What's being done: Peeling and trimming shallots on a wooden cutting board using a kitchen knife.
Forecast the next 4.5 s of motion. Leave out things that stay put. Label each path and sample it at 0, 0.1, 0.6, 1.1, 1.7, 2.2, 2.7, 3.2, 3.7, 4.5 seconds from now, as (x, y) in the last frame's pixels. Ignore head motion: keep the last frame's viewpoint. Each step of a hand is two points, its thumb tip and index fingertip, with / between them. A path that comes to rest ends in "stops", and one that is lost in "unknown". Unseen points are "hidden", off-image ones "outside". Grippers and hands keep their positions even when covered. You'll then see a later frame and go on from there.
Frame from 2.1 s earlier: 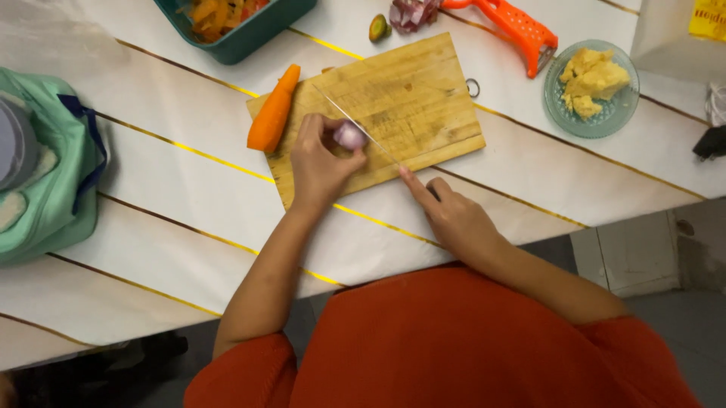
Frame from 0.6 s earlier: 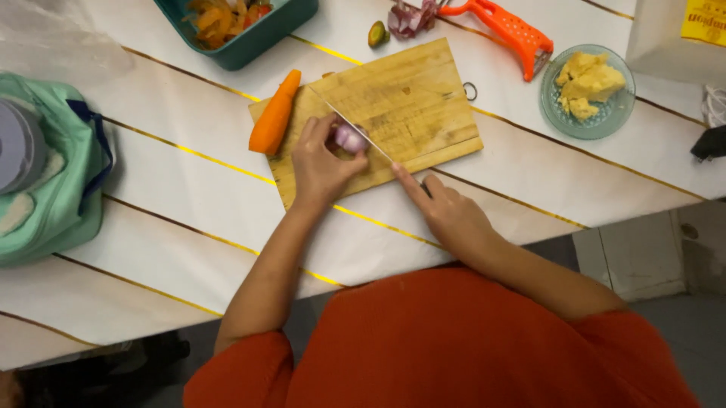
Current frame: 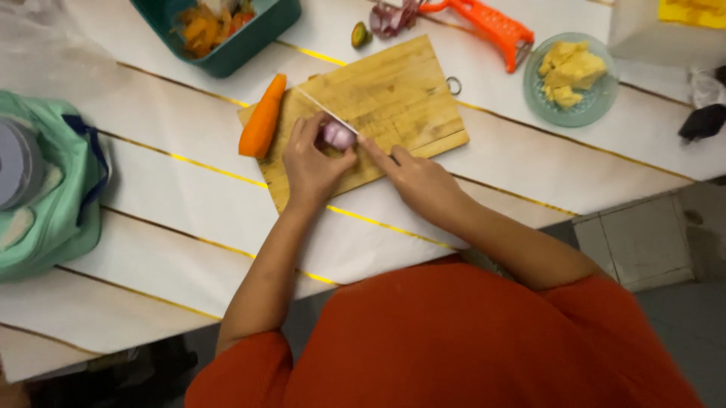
large kitchen knife with black handle: (355, 133) (355, 132) (402, 107) (400, 96) (404, 101) (404, 101) (404, 93) (402, 133) (378, 150) (413, 141)
purple shallot: (338, 136) (338, 134) (329, 130) (322, 134) (299, 122) (301, 119) (314, 124) (329, 143) (355, 162) (349, 139)
left hand: (352, 153)/(332, 117) (351, 152)/(331, 115) (338, 148)/(317, 113) (324, 155)/(307, 113) (279, 128)/(294, 102) (276, 118)/(297, 109) (304, 121)/(309, 105) (319, 132)/(313, 112) (354, 181)/(355, 145) (362, 156)/(348, 128)
right hand: (401, 168)/(364, 140) (404, 173)/(368, 144) (432, 141)/(413, 100) (410, 118)/(409, 84) (358, 143)/(339, 132) (369, 53)/(368, 44) (433, 133)/(425, 101) (414, 166)/(416, 149) (398, 185)/(393, 159) (429, 175)/(426, 151)

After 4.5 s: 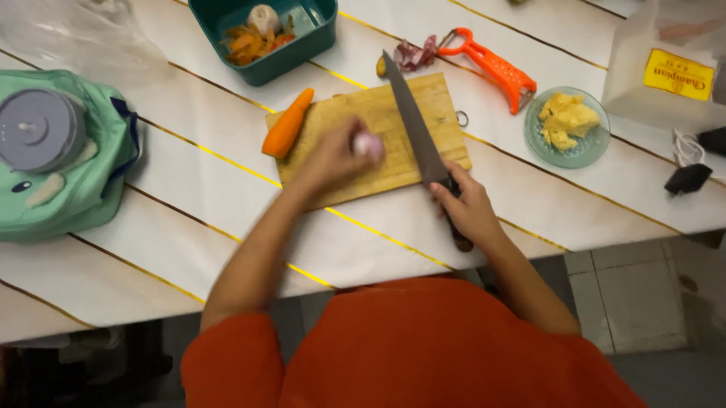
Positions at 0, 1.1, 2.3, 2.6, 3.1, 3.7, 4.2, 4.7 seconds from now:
large kitchen knife with black handle: (424, 153) (414, 166) (409, 174) (412, 174) (407, 169) (387, 149) (417, 135) (412, 137)
left hand: (376, 161)/(367, 136) (372, 152)/(359, 119) (379, 150)/(358, 123) (377, 152)/(356, 123) (376, 153)/(358, 124) (373, 150)/(357, 123) (369, 157)/(354, 127) (360, 149)/(359, 123)
right hand: (435, 185)/(434, 164) (429, 209)/(427, 178) (447, 219)/(422, 187) (449, 217)/(423, 186) (443, 210)/(417, 181) (422, 192)/(398, 162) (443, 183)/(428, 145) (432, 175)/(424, 141)

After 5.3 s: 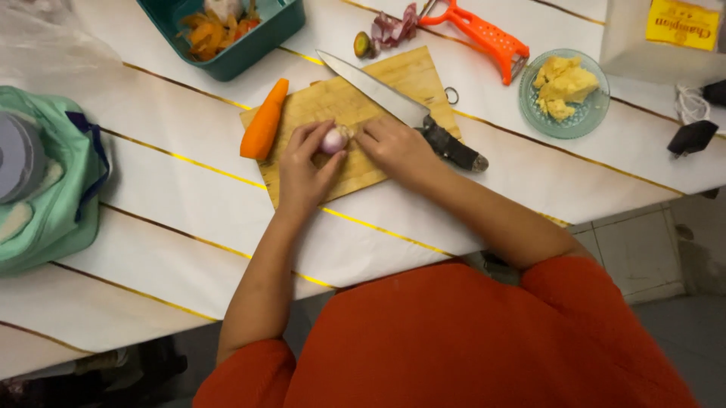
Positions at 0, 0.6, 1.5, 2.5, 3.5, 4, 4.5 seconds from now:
purple shallot: (334, 141) (323, 142) (321, 145) (324, 144) (329, 147) (349, 118) (335, 141)
purple shallot: hidden hidden hidden hidden (318, 146) (301, 141) (304, 138)
left hand: (344, 154)/(332, 120) (334, 154)/(327, 126) (334, 159)/(325, 130) (340, 158)/(323, 127) (332, 154)/(324, 128) (295, 149)/(310, 123) (299, 136)/(306, 107)
right hand: (365, 148)/(361, 140) (338, 140)/(327, 121) (442, 42)/(442, 45) (341, 159)/(322, 128) (324, 155)/(316, 134) (349, 112)/(347, 105) (312, 157)/(306, 116)

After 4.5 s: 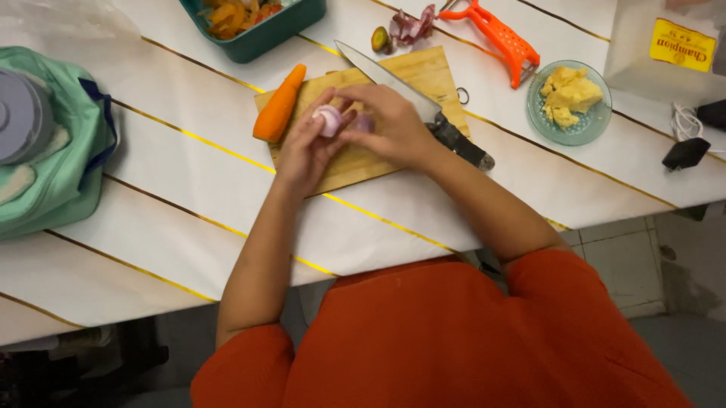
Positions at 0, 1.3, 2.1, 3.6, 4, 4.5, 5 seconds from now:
purple shallot: (363, 122) (348, 130) (355, 122) (364, 115) (335, 118) (346, 122) (359, 126)
purple shallot: (328, 120) hidden hidden hidden hidden (312, 106) (309, 122)
left hand: (324, 117)/(331, 90) (329, 126)/(326, 122) (316, 113)/(319, 113) (329, 119)/(328, 117) (313, 111)/(303, 96) (319, 116)/(310, 93) (307, 115)/(291, 96)
right hand: (338, 137)/(337, 94) (342, 144)/(339, 117) (352, 138)/(351, 110) (359, 130)/(361, 107) (324, 146)/(318, 112) (325, 113)/(324, 109) (425, 5)/(433, 10)

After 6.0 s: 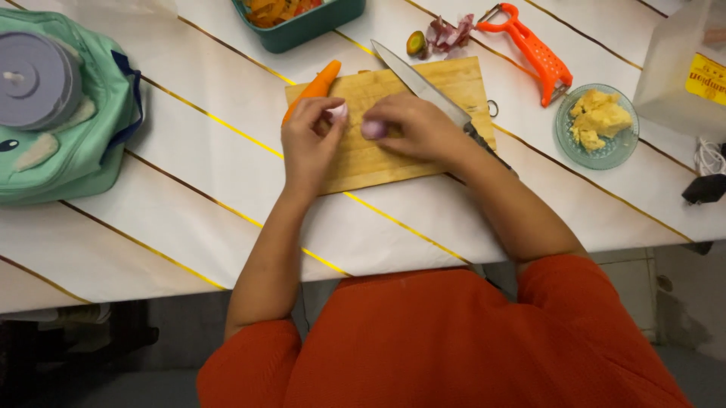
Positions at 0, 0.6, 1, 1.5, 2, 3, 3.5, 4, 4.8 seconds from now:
purple shallot: (373, 129) (353, 159) (353, 159) (364, 137) (373, 126) (358, 118) (371, 122) (369, 116) (366, 114)
left hand: (342, 118)/(340, 102) (336, 114)/(336, 98) (330, 111)/(330, 95) (340, 111)/(336, 92) (372, 128)/(374, 108) (350, 115)/(355, 97) (368, 124)/(371, 103) (367, 121)/(365, 100) (363, 121)/(364, 100)
right hand: (379, 144)/(365, 121) (357, 139)/(346, 123) (410, 165)/(396, 168) (364, 149)/(361, 125) (384, 137)/(382, 118) (450, 71)/(449, 69) (390, 119)/(385, 107) (387, 122)/(389, 113) (409, 108)/(396, 80)

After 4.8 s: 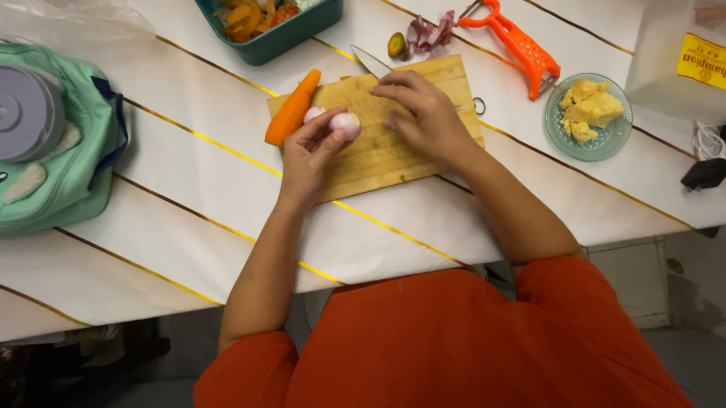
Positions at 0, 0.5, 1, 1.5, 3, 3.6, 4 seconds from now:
purple shallot: (345, 126) (352, 131) (344, 126) (343, 125) (355, 134) (358, 137) (349, 129)
left hand: (343, 133)/(344, 111) (348, 134)/(348, 112) (341, 129)/(340, 108) (339, 130)/(340, 109) (360, 143)/(352, 121) (361, 151)/(355, 129) (338, 130)/(342, 122)
right hand: (389, 116)/(372, 90) (370, 121)/(367, 117) (396, 120)/(392, 124) (429, 37)/(421, 53) (376, 113)/(375, 102) (373, 116)/(375, 113) (433, 62)/(409, 42)

